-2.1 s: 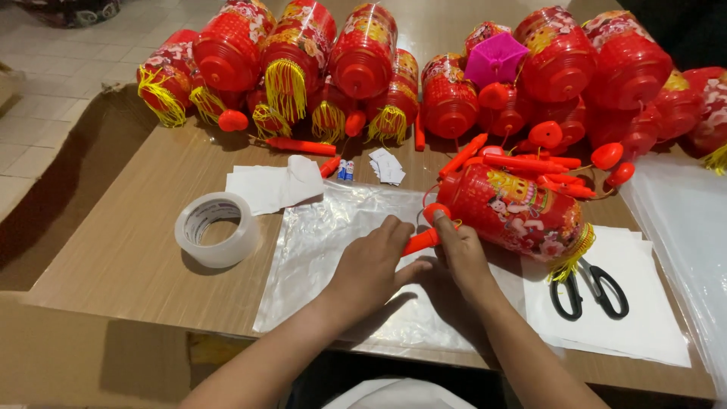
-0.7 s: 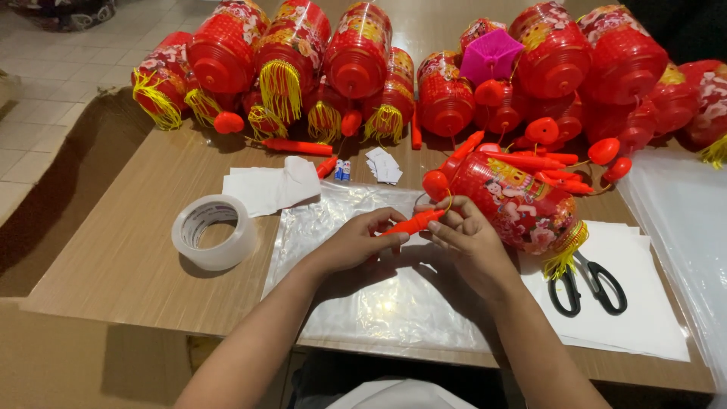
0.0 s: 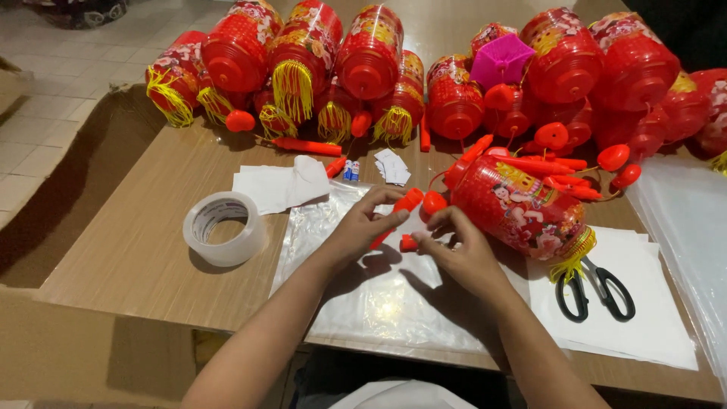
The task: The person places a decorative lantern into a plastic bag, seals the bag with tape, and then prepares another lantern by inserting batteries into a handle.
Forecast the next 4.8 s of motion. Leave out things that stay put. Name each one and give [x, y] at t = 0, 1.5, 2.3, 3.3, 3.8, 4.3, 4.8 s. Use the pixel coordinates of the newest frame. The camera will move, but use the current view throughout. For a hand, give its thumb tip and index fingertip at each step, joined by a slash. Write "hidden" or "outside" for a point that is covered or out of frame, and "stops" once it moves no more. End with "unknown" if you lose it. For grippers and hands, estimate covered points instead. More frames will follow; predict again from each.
red lantern handle tube: [394, 216] [433, 213] [431, 216] [452, 199] [466, 191] [427, 208] [427, 206]
small red handle cap: [409, 243] [404, 237] [404, 237] [404, 237] [402, 190] [398, 184] [397, 185]
blue and white battery: [348, 170] [397, 154] [403, 176] [454, 177] [471, 168] [419, 189] [410, 188]
blue and white battery: [356, 172] [407, 157] hidden hidden hidden hidden hidden
left hand: [412, 221]/[411, 205] [412, 154]/[414, 147] [421, 174]/[431, 156] [418, 201]/[419, 193] [410, 205]/[404, 190] [398, 166]/[412, 146] [406, 181]/[408, 177]
right hand: [410, 244]/[425, 223] [414, 227]/[414, 227] [414, 227]/[407, 227] [436, 208]/[432, 204] [448, 193]/[445, 201] [420, 222]/[419, 214] [423, 223]/[425, 207]

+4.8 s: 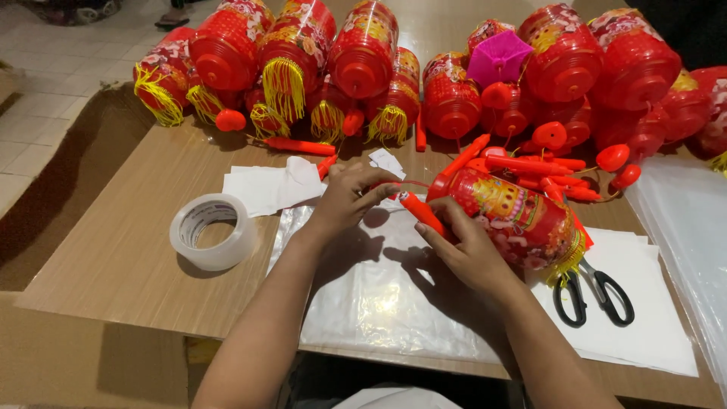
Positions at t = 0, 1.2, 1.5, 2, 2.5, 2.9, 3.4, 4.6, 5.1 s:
left hand: [400, 188]/[402, 184] [407, 193]/[404, 202] [406, 206]/[410, 196] [404, 212]/[410, 196] [400, 208]/[406, 194] [398, 207]/[405, 192] [398, 207]/[404, 191] [399, 200]/[404, 186] [400, 199]/[405, 186]
right hand: [418, 231]/[420, 214] [417, 230]/[421, 207] [424, 222]/[414, 221] [421, 239]/[434, 221] [426, 232]/[434, 211] [437, 214]/[432, 212] stops

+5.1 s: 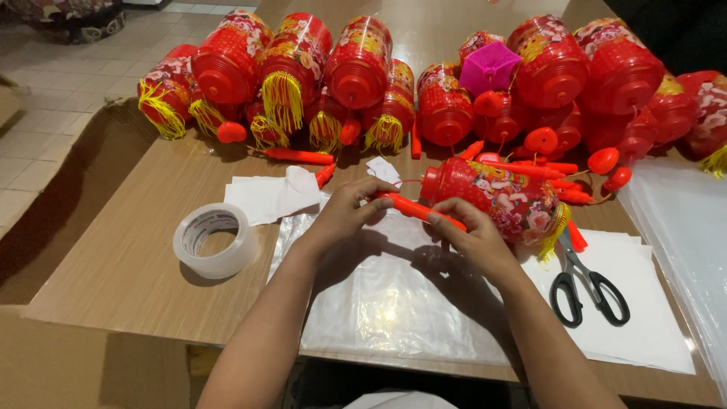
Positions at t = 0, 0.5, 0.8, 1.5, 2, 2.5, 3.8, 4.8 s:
red lantern handle tube: [425, 214] [424, 215] [421, 217] [423, 233] [413, 230] [420, 222] [420, 222] [431, 225]
small red handle cap: [385, 197] [384, 197] [382, 200] [393, 207] [393, 195] [399, 191] [399, 192] [413, 191]
left hand: [395, 203]/[400, 191] [396, 204]/[399, 193] [400, 212]/[404, 199] [397, 219]/[405, 205] [371, 170]/[377, 164] stops
right hand: [429, 218]/[427, 215] [426, 221]/[423, 215] [438, 212]/[424, 224] [417, 241]/[411, 237] [417, 229]/[400, 228] [423, 219]/[408, 225] [422, 217]/[410, 231] [436, 206]/[422, 238]

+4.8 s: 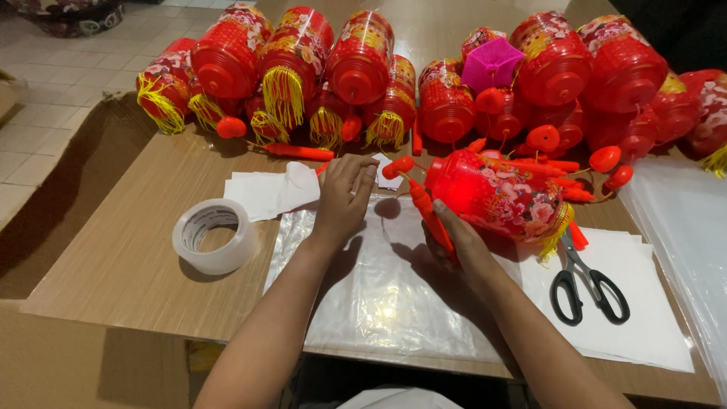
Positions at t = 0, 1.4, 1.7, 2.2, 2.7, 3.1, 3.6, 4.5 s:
red decorative lantern with yellow tassel: [500, 197] [500, 197] [500, 197] [500, 197] [485, 200] [478, 187] [483, 184] [480, 181]
red lantern handle tube: [433, 223] [433, 215] [418, 220] [369, 194] [357, 191] [355, 188] [370, 201] [364, 190]
small red handle cap: [415, 189] [423, 176] [411, 180] [374, 151] [361, 149] [356, 145] [379, 161] [363, 148]
left hand: [372, 167]/[379, 166] [393, 181]/[399, 184] [418, 205]/[424, 206] [374, 164]/[382, 172] [373, 163]/[368, 172] [371, 163]/[370, 169] [382, 174]/[388, 182] [366, 164]/[377, 167]
right hand: [438, 203]/[423, 236] [436, 205]/[418, 219] [420, 225]/[404, 206] [474, 193]/[487, 174] [481, 230]/[504, 172] [517, 184]/[504, 164] [516, 174]/[466, 192] [474, 213]/[515, 164]

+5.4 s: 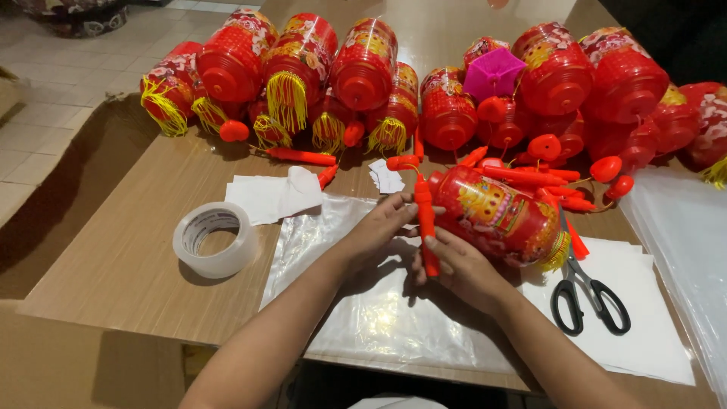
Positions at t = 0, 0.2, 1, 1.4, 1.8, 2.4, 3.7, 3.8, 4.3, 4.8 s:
small red handle cap: [421, 187] [405, 205] [401, 197] [401, 199] [401, 198] [404, 200] [404, 200] [404, 200] [405, 198] [408, 206]
left hand: [420, 205]/[431, 201] [411, 193]/[429, 190] [418, 196]/[421, 197] [416, 197]/[417, 195] [420, 197]/[421, 192] [424, 201]/[422, 197] [429, 201]/[429, 195] [429, 201]/[429, 195] [430, 202]/[429, 195] [435, 210]/[432, 202]
right hand: [427, 241]/[412, 237] [441, 228]/[423, 247] [431, 238]/[422, 233] [423, 247]/[433, 231] [429, 244]/[424, 237] [423, 251]/[426, 241] [430, 242]/[421, 238] [432, 239]/[422, 239] [436, 239]/[424, 237] [424, 248]/[424, 233]

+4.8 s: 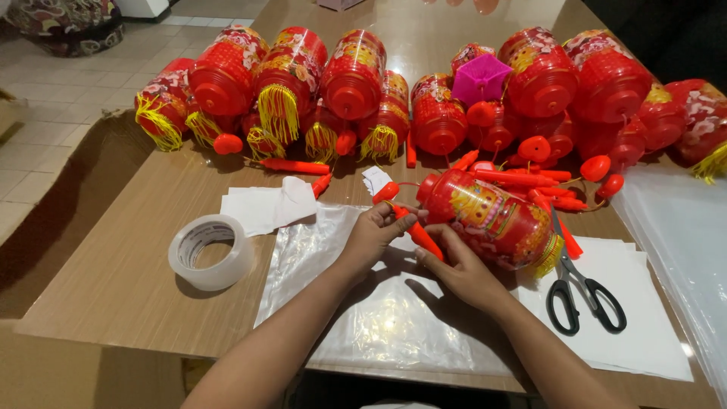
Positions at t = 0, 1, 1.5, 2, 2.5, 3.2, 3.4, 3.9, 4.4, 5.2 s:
red lantern handle tube: [421, 236] [427, 238] [436, 233] [424, 237] [444, 221] [439, 222] [437, 222] [435, 226] [445, 223] [468, 206]
small red handle cap: [399, 210] [386, 199] [357, 217] [375, 225] [395, 233] stops
blue and white battery: hidden [408, 216] [410, 216] [396, 243] [388, 209] [341, 188] [343, 187] [352, 170] stops
left hand: [424, 214]/[422, 206] [405, 197]/[402, 201] [367, 221]/[353, 210] [402, 205]/[427, 230] [386, 211]/[385, 204] [352, 195]/[341, 192] [354, 194]/[341, 193] [360, 182]/[349, 180] [398, 185]/[408, 195] [385, 191]/[381, 184]
right hand: [416, 252]/[415, 237] [423, 255]/[428, 237] [429, 245]/[434, 224] [439, 241]/[431, 227] [446, 233]/[448, 213] [440, 235]/[444, 213] [437, 236]/[441, 213] [437, 239]/[439, 218] [452, 229]/[449, 215] [476, 220]/[482, 199]

